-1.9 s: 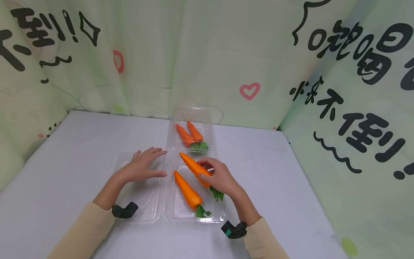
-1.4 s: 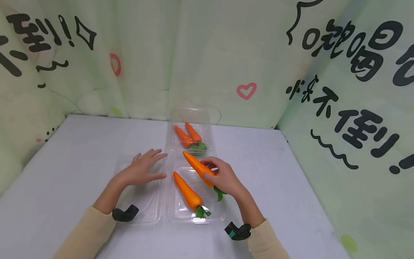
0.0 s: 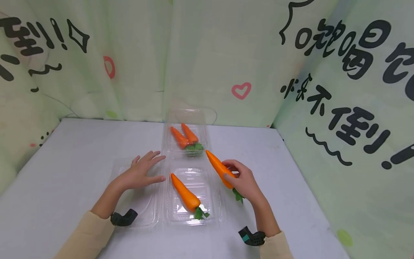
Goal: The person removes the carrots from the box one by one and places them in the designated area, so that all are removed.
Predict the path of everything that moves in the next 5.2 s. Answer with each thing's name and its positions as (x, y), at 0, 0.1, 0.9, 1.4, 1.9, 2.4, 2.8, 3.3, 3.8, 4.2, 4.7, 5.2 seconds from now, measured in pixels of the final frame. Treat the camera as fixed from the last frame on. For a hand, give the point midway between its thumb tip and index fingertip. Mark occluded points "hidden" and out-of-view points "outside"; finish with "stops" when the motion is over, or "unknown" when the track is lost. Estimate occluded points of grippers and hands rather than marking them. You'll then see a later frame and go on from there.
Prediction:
large orange toy carrot: (222, 171) (222, 171) (227, 170) (223, 167) (223, 174) (223, 178) stops
right hand: (228, 168) (228, 168) (234, 171) (232, 171) (230, 178) (230, 178) (230, 177) (231, 171) (228, 167) (218, 171) (209, 175) (205, 177)

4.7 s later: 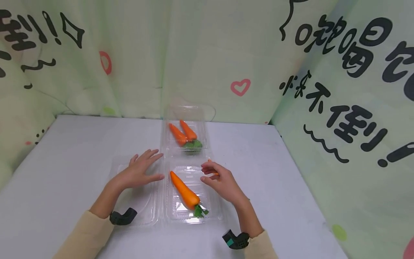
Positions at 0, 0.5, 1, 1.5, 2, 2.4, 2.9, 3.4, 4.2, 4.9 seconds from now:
large orange toy carrot: (186, 192) (186, 192) (186, 192) (186, 192) (186, 192) (186, 192) (186, 192) (185, 192) (184, 191) (187, 184)
right hand: (207, 171) (204, 173) (200, 174) (196, 176) (193, 179) (191, 182) (188, 186) (187, 188) (187, 186) (191, 179)

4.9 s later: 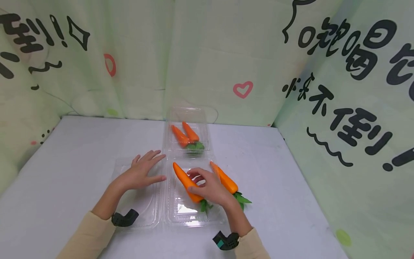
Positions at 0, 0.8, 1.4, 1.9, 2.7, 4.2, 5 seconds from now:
large orange toy carrot: (189, 185) (197, 178) (205, 176) (211, 175) (210, 176) (226, 172) (232, 173)
right hand: (193, 180) (201, 174) (208, 171) (215, 170) (215, 170) (232, 166) (237, 167)

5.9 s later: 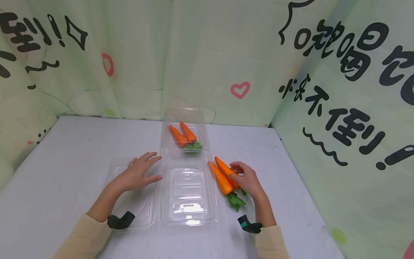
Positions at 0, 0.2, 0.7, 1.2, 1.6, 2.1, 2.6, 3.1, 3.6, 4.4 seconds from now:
right hand: (234, 169) (234, 169) (233, 170) (234, 167) (232, 164) (228, 161) (224, 158) (221, 157) (218, 155) (216, 152)

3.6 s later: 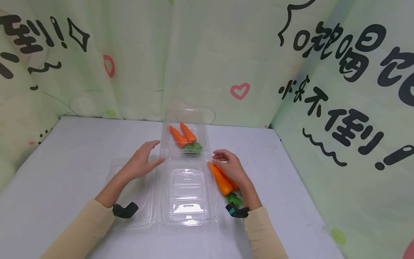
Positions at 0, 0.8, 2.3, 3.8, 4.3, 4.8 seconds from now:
left hand: (169, 150) (170, 148) (173, 143) (177, 145) (177, 143) (179, 140)
right hand: (218, 156) (216, 153) (213, 148) (209, 147) stops

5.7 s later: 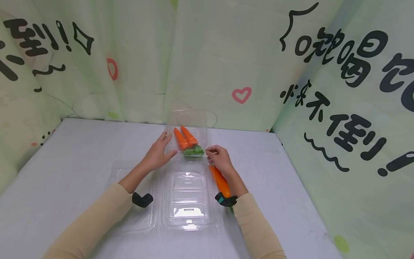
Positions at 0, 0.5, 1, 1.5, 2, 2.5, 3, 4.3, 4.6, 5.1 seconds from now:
clear plastic clamshell box with small carrots: (188, 135) (187, 134) (187, 133) (185, 133) (183, 133) (181, 134) (177, 135) (170, 139) (168, 139) (167, 141)
left hand: (181, 142) (181, 142) (181, 141) (182, 139) (180, 135) (174, 132) (169, 130) (148, 128) (145, 128) (139, 130)

